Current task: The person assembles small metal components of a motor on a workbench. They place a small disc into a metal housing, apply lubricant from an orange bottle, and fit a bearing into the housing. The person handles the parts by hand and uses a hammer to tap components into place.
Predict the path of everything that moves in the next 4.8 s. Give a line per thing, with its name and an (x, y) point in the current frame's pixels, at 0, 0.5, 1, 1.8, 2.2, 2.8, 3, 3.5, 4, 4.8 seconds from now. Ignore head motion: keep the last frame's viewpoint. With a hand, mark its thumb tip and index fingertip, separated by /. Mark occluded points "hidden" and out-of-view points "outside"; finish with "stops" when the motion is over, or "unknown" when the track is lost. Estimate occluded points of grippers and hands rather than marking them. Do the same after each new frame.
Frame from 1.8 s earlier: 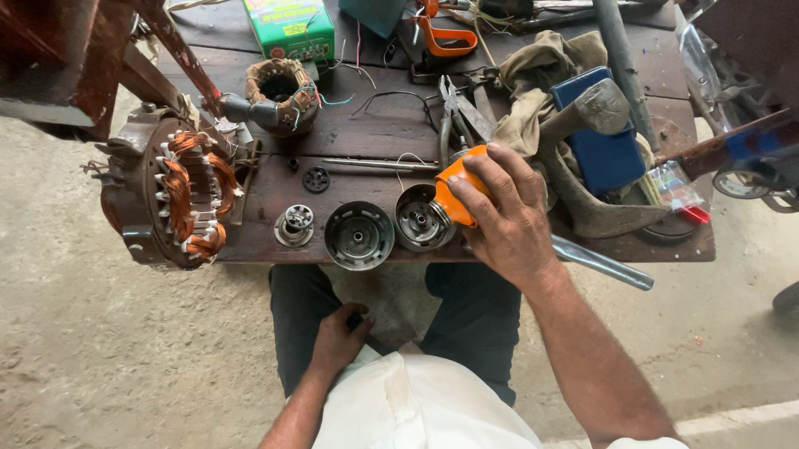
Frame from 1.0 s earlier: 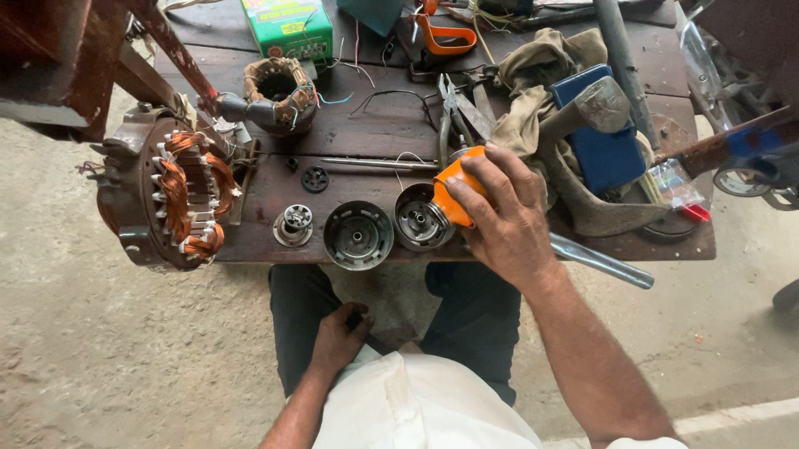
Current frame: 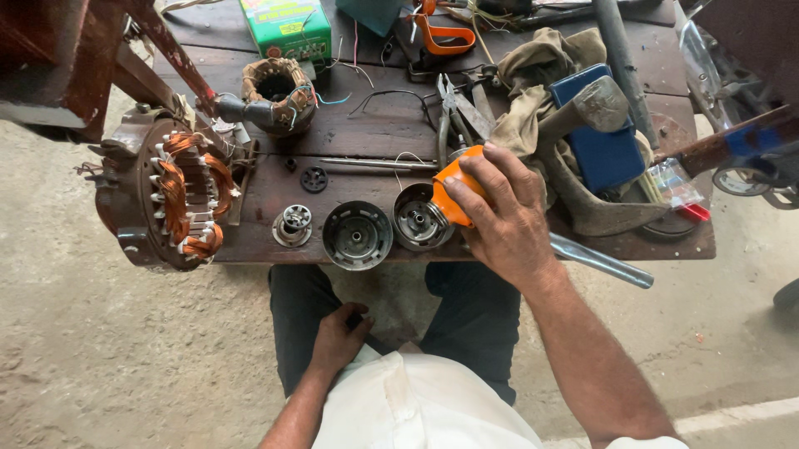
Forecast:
orange lubricant bottle: (462, 187) (461, 185) (453, 181) (396, 203) (392, 202) (386, 203) (381, 199) (387, 192) stops
right hand: (458, 217)/(445, 186) (456, 214)/(447, 178) (455, 209)/(447, 169) (409, 239)/(376, 205) (396, 240)/(368, 209) (391, 244)/(361, 208) (391, 235)/(359, 200) (400, 225)/(365, 189) stops

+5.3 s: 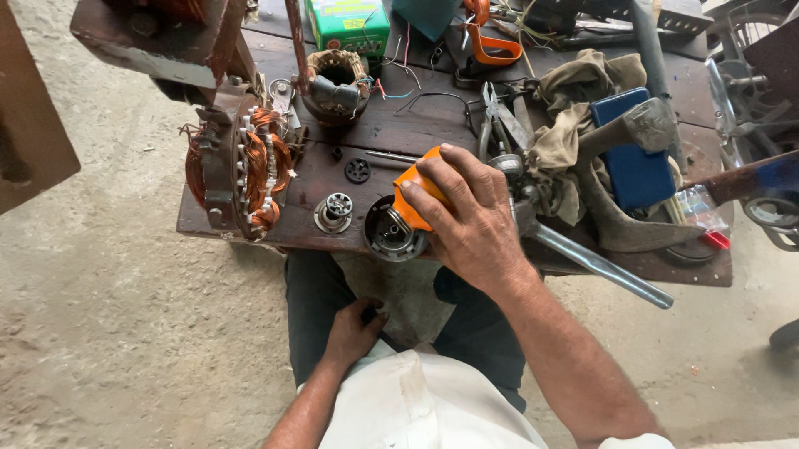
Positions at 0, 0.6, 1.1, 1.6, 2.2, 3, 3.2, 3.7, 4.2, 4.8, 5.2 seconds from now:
orange lubricant bottle: (423, 191) (429, 188) (431, 190) (430, 189) (425, 188) (423, 188) (423, 189) (423, 189) (444, 183) (434, 111) (423, 99)
left hand: (384, 316)/(379, 303) (383, 316)/(379, 305) (383, 316)/(379, 304) (383, 315)/(378, 304) (383, 316)/(379, 304) (385, 318)/(380, 306) (385, 317)/(380, 305) (384, 317)/(379, 306) (384, 319)/(379, 308) (381, 320)/(377, 310) (334, 272)/(325, 258)
right hand: (418, 237)/(403, 192) (434, 222)/(413, 183) (437, 225)/(413, 189) (429, 223)/(410, 186) (426, 224)/(404, 187) (424, 221)/(403, 190) (425, 226)/(401, 190) (425, 228)/(401, 189) (434, 218)/(440, 166) (424, 136)/(447, 74) (412, 133)/(459, 45)

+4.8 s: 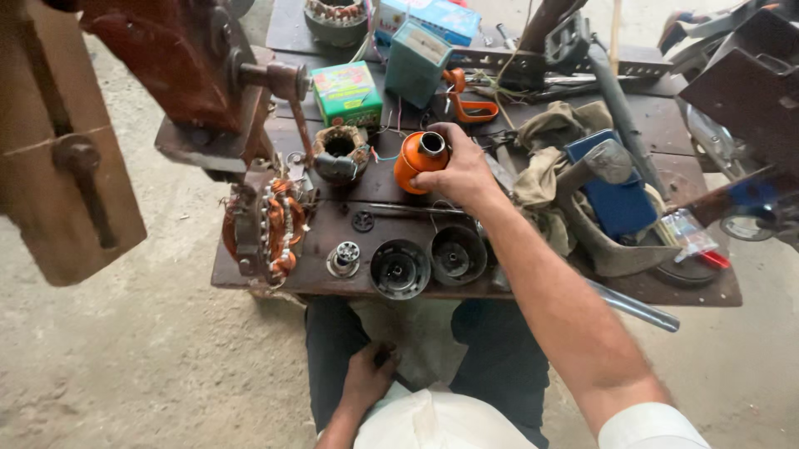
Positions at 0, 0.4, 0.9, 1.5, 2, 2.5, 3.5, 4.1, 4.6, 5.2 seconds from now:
small perforated metal disc: (347, 252) (347, 252) (345, 250) hidden hidden (391, 254) hidden (390, 273) stops
left hand: (397, 357)/(392, 347) (345, 310)/(337, 298) (352, 257)/(339, 234) (377, 262)/(379, 220) (402, 287)/(404, 267) (388, 262)/(387, 251) (389, 292)/(384, 258) (359, 255)/(359, 220) (360, 236)/(357, 190) (370, 227)/(357, 183)
right hand: (416, 183)/(431, 130) (405, 182)/(436, 108) (471, 271)/(488, 239) (448, 319)/(459, 294) (436, 320)/(444, 296) (433, 321)/(440, 299) (436, 323)/(441, 304) (440, 327)/(446, 306) (442, 331)/(448, 310) (457, 317)/(463, 296)

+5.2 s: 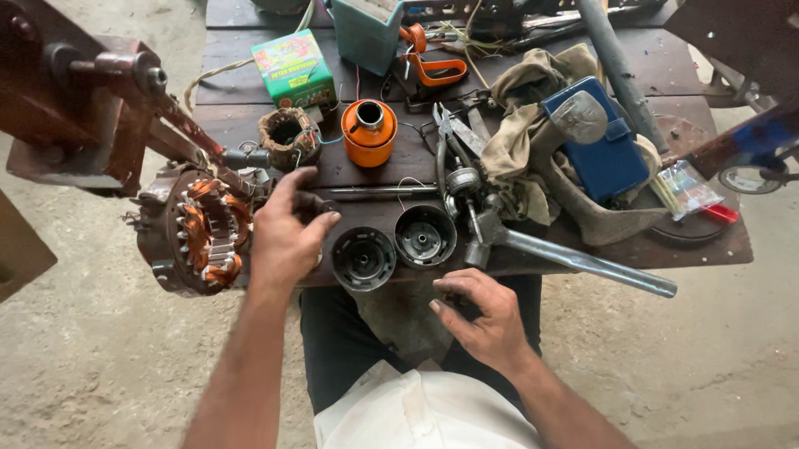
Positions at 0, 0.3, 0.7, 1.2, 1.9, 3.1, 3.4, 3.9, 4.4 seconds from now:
small black perforated disc: (325, 208) (386, 246) (406, 255) (414, 257) (435, 229) (425, 240) stops
left hand: (337, 218)/(317, 173) (380, 255)/(384, 226) (394, 260)/(385, 200) (395, 260)/(375, 189) (385, 255)/(353, 176) (368, 293)/(342, 222) (364, 298)/(334, 227) (370, 312)/(349, 242) (378, 325)/(366, 254)
right hand: (434, 305)/(437, 283) (420, 282)/(424, 245) (424, 273)/(430, 233) (421, 283)/(423, 239) (438, 253)/(433, 212) (434, 258)/(421, 227) stops

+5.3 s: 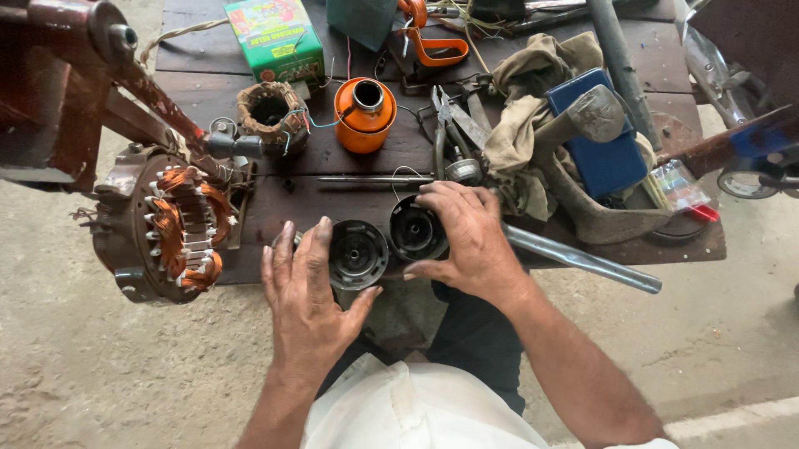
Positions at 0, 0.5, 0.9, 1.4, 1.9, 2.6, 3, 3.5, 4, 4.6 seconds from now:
round metal motor housing cup: (418, 228) (418, 228) (417, 228) (418, 228) (419, 227) (419, 228) (442, 263) (446, 269) (439, 261) (440, 263)
small black perforated disc: (416, 229) (416, 230) (416, 232) hidden hidden (412, 230) (438, 262) (442, 268) (437, 261) (436, 263)
left hand: (376, 294)/(325, 225) (392, 295)/(368, 240) (408, 284)/(406, 247) (409, 272)/(407, 254) (410, 270)/(404, 245) (405, 266)/(403, 249) (424, 301)/(417, 283) (374, 313)/(309, 260) (375, 292)/(318, 238) (373, 311)/(324, 271)
right hand: (408, 277)/(419, 200) (425, 248)/(419, 220) (424, 251)/(414, 215) (423, 251)/(417, 219) (420, 254)/(414, 221) (430, 242)/(431, 194) (474, 260)/(466, 227) (477, 270)/(470, 241) (470, 266)/(467, 238) (470, 266)/(465, 241)

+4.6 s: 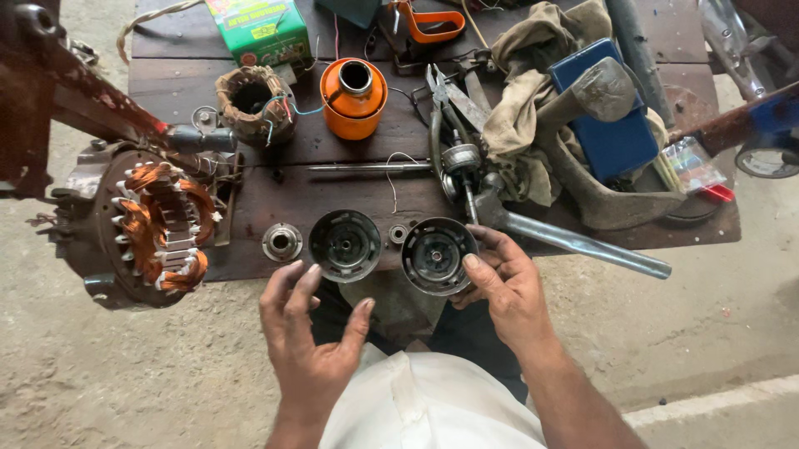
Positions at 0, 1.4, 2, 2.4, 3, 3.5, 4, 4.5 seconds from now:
round metal motor housing cup: (439, 256) (454, 220) (449, 237) (440, 248) (441, 250) (444, 250) (441, 252) (440, 256)
small black perforated disc: (436, 256) (452, 219) (446, 237) (438, 248) (438, 250) (441, 248) hidden hidden
silver flanged bearing holder: (281, 242) (281, 242) (281, 242) (284, 243) (308, 216) (347, 235) (438, 264) (454, 266)
left hand: (371, 307)/(319, 268) (394, 247)/(403, 189) (294, 259)/(264, 218) (291, 256)/(276, 232) (314, 237)/(304, 223) (350, 257)/(347, 236) (432, 293)/(435, 237) (431, 269)/(460, 226)
right hand: (471, 259)/(466, 232) (488, 227)/(489, 215) (482, 244)/(482, 228) (473, 252)/(474, 236) (478, 255)/(474, 237) (480, 256)/(477, 237) (473, 261)/(471, 241) (466, 268)/(464, 246)

